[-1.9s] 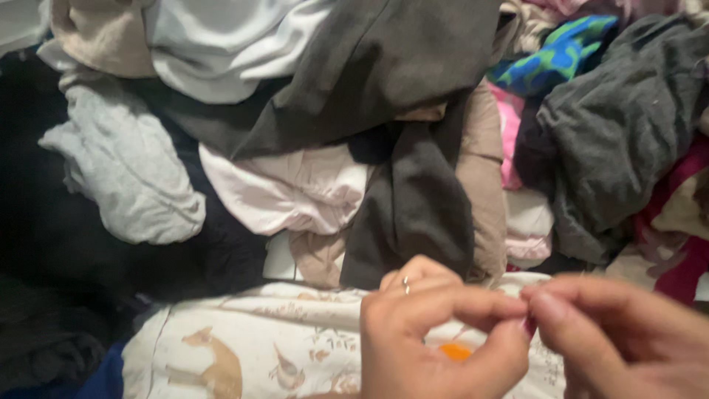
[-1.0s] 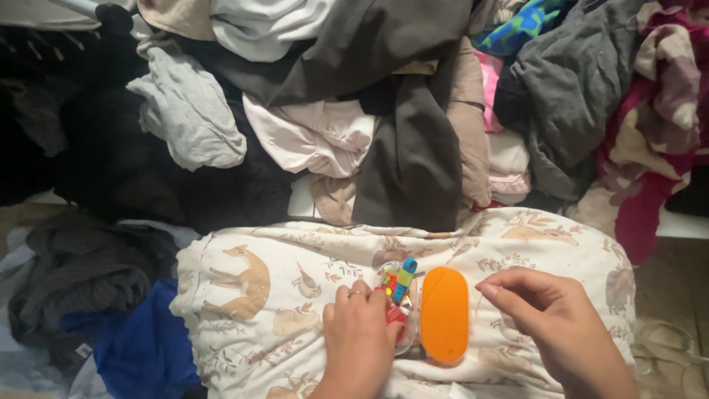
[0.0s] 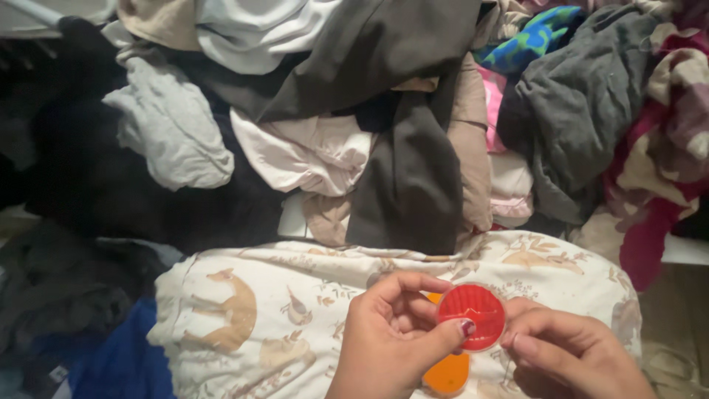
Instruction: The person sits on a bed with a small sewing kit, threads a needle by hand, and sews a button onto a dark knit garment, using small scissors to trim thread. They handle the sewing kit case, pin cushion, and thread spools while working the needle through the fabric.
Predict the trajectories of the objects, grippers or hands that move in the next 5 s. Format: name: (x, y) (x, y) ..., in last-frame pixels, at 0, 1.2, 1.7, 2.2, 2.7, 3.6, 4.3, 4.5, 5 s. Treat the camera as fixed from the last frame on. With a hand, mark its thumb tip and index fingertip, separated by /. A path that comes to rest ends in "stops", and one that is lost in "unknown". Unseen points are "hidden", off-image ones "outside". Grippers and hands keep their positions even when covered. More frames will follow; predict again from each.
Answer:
round red needle case: (471, 317) (476, 311) (479, 315) (519, 293) (506, 299) (483, 303) (471, 297) stops
sewing needle: hidden (508, 362) (508, 367) (535, 346) (526, 348) hidden (496, 339) stops
small blue-handled scissors: (405, 293) (405, 293) (405, 293) (405, 293) (405, 293) (388, 283) (378, 284) (382, 282) (391, 285)
black thread spool: hidden hidden hidden hidden (394, 336) (388, 329) (381, 329) (384, 325) hidden
lime green thread spool: (400, 301) (400, 301) (400, 301) (400, 301) (400, 301) (387, 291) (380, 291) (384, 289) (391, 293)
left hand: (459, 329)/(448, 290) (450, 287)/(462, 285) (448, 296)/(464, 293) (404, 327)/(392, 306) (392, 351)/(376, 329) (392, 342)/(367, 293) (380, 343)/(357, 289) (380, 342)/(366, 286) (395, 338)/(403, 298)
right hand: (523, 344)/(513, 345) (523, 347)/(510, 345) (522, 359)/(513, 354) (564, 330)/(546, 325) (551, 332)/(530, 325) (526, 331)/(513, 324) (512, 321)/(502, 316) stops

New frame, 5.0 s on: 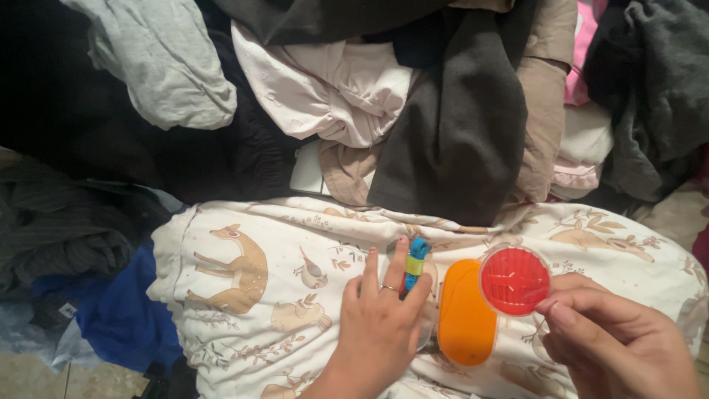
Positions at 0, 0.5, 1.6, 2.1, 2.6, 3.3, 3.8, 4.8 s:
round red needle case: (515, 280) (519, 280) (511, 284) (508, 284) (511, 279) (508, 281) (506, 284) (467, 280)
clear sewing kit case with orange lid: (440, 309) (440, 309) (440, 309) (440, 309) (440, 309) (430, 310) (426, 309) (445, 292)
small blue-handled scissors: (417, 259) (413, 271) hidden (397, 271) hidden hidden hidden (379, 300)
lime green thread spool: (414, 266) (407, 286) (408, 268) hidden hidden hidden hidden hidden
left hand: (414, 318)/(429, 275) (403, 316)/(402, 299) (416, 295)/(405, 286) (403, 304)/(408, 261) (410, 294)/(401, 290) (390, 293)/(375, 293) (383, 287)/(385, 273) (396, 289)/(395, 282)
right hand: (563, 312)/(548, 307) (566, 312)/(552, 303) (559, 317)/(546, 311) (554, 315)/(542, 310) (558, 309)/(545, 302) (554, 311)/(541, 303) (553, 313)/(540, 306) (501, 302)/(492, 298)

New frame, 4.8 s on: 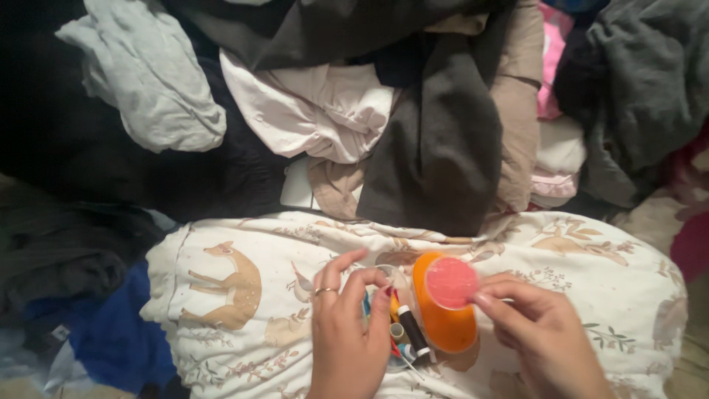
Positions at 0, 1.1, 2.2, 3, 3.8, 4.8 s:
round red needle case: (451, 282) (485, 325) (516, 349) (484, 353) hidden hidden
left hand: (383, 292)/(382, 286) (458, 333)/(458, 325) (485, 356)/(494, 342) (456, 376)/(455, 366) (452, 266)/(452, 261) (525, 149)/(530, 143)
right hand: (484, 302)/(475, 298) (581, 286)/(561, 278) (584, 361)/(575, 343) (583, 343)/(561, 323) (642, 306)/(609, 187) (573, 185)/(565, 174)

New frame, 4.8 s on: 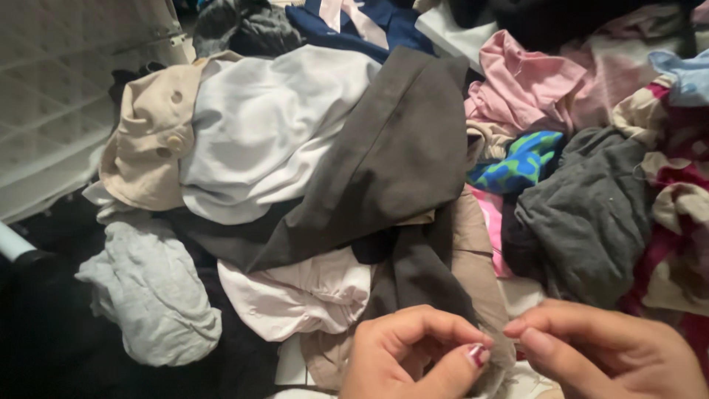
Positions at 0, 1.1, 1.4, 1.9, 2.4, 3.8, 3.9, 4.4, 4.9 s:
sewing needle: hidden (493, 342) (495, 344) (492, 345) (498, 345) (507, 347) stops
left hand: (478, 355)/(481, 346) (470, 355)/(471, 344) (471, 361)/(469, 347) (468, 356)/(462, 346) (468, 361)/(463, 350) (470, 354)/(465, 344) (471, 353)/(467, 343) (469, 353)/(465, 342) (466, 353)/(460, 343)
right hand: (534, 345)/(525, 332) (518, 361)/(506, 341) (516, 358)/(509, 340) (511, 349)/(502, 339) (520, 354)/(509, 344) (525, 351)/(517, 341) (523, 350)/(516, 340) (526, 349)/(517, 341) (521, 346)/(511, 338)

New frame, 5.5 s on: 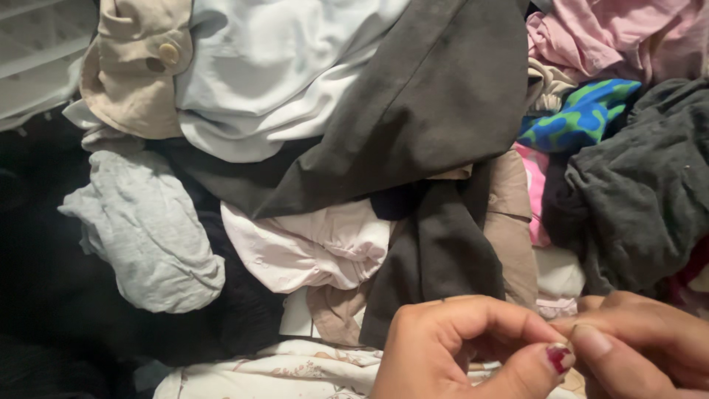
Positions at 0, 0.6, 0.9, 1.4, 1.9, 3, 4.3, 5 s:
sewing needle: (565, 331) (580, 343) (579, 347) (558, 311) (562, 312) hidden hidden hidden
left hand: (552, 353)/(552, 346) (557, 358)/(564, 355) (562, 367)/(554, 349) (530, 330)/(531, 313) (547, 310)/(541, 308) (539, 323)/(535, 311) (546, 339)/(543, 310) (554, 327)/(536, 318)
right hand: (594, 341)/(573, 330) (603, 350)/(580, 335) (606, 354)/(581, 334) (577, 330)/(567, 311) (573, 327)/(569, 305) (575, 325)/(561, 303) (585, 330)/(563, 312) (590, 336)/(569, 321)

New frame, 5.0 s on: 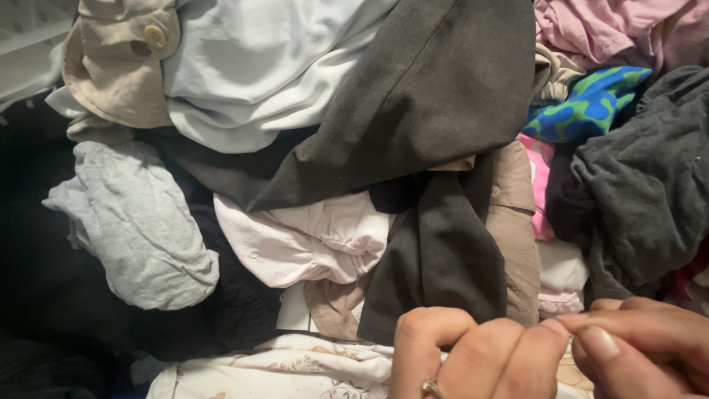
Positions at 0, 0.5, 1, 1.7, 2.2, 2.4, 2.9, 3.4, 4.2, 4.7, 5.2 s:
left hand: (562, 335)/(545, 326) (569, 342)/(553, 320) (569, 344)/(553, 326) (549, 348)/(539, 331) (564, 347)/(558, 330) (566, 349)/(554, 330) (553, 346)/(546, 329) (534, 314)/(538, 300) (543, 335)/(535, 294) stops
right hand: (594, 338)/(572, 322) (597, 335)/(574, 322) (596, 337)/(570, 320) (609, 338)/(584, 321) (604, 342)/(580, 329) (601, 342)/(581, 326) (601, 340)/(574, 325) (581, 329)/(574, 310) (559, 317)/(567, 312) stops

